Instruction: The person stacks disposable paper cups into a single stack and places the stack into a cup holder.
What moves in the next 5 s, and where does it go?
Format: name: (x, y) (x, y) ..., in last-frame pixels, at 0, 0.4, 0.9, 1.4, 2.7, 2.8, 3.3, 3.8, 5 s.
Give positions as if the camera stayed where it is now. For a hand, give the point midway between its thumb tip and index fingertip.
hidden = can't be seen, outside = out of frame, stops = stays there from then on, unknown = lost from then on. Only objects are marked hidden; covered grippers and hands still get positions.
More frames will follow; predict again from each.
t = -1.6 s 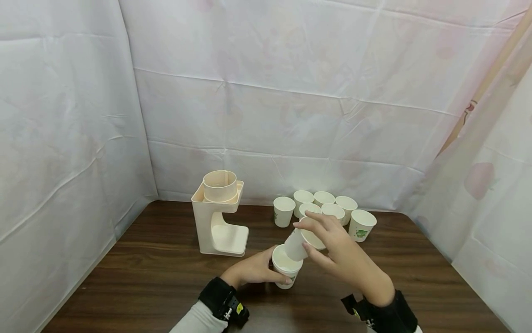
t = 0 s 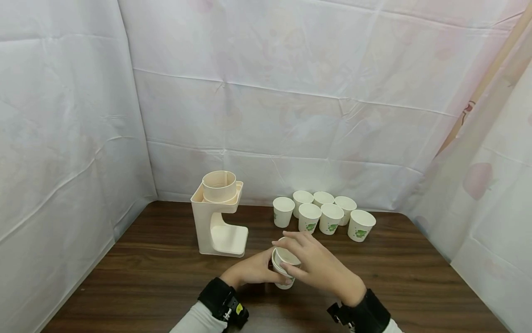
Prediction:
right hand: (276, 258) (274, 264) (273, 265) (274, 266) (302, 239) (304, 237) (322, 229) (340, 219) (356, 217)

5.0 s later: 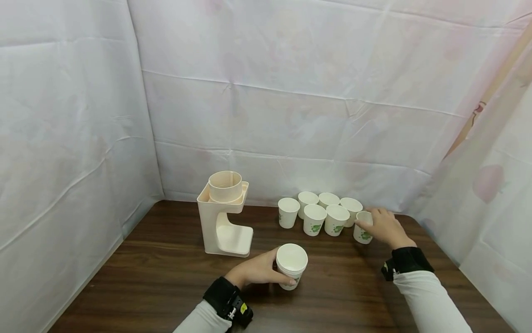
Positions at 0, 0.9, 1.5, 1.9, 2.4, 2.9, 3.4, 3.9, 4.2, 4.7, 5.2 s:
white paper cup with green logo: (363, 229) (364, 230) (366, 235) (364, 237) (360, 235) (350, 231) (338, 227) (324, 225) (315, 229) (300, 246) (293, 255)
right hand: (362, 218) (362, 219) (359, 224) (358, 226) (354, 226) (346, 221) (338, 219) (325, 219) (314, 224) (298, 241) (288, 255)

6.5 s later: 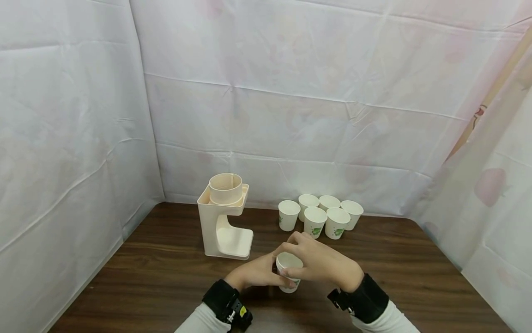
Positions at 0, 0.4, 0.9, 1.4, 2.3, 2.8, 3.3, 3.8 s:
right hand: (279, 267) (278, 266) (282, 256) (290, 247) (304, 226) (307, 218) (306, 216) (303, 216)

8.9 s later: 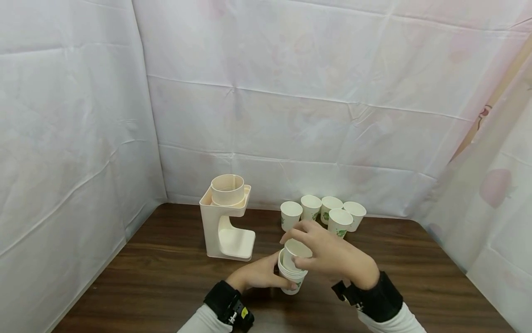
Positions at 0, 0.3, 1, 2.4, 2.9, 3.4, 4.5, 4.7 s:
right hand: (289, 254) (287, 258) (280, 269) (301, 246) (314, 238) (331, 220) stops

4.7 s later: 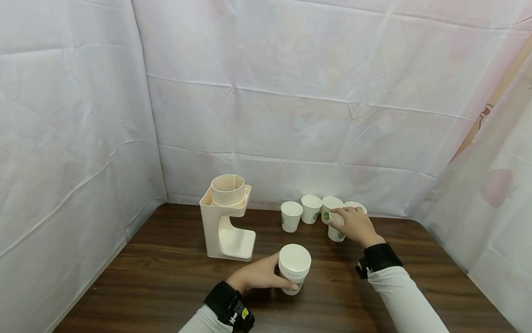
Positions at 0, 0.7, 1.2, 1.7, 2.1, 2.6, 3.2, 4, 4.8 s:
white paper cup with green logo: (336, 228) (337, 234) (336, 237) (335, 240) (332, 245) (318, 241) (316, 237) (295, 256) (291, 263)
right hand: (330, 216) (329, 222) (327, 225) (325, 228) (321, 232) (312, 227) (310, 229) (290, 250) (283, 261)

